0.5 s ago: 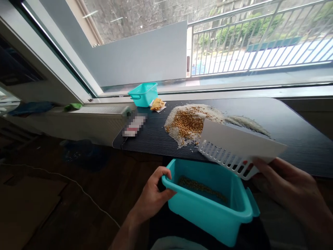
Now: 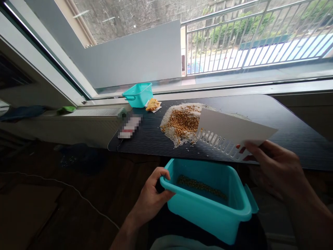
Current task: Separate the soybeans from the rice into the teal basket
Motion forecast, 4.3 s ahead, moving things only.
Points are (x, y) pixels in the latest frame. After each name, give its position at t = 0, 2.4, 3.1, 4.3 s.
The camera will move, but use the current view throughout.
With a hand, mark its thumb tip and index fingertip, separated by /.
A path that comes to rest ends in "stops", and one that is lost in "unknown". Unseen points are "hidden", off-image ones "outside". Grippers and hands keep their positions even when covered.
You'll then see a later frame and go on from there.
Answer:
left hand: (177, 186)/(166, 183) (169, 181)/(160, 183) (172, 185)/(165, 184) (179, 185)/(168, 185)

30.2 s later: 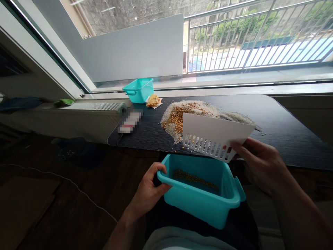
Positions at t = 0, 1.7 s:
right hand: (227, 139)/(223, 141) (241, 140)/(243, 144)

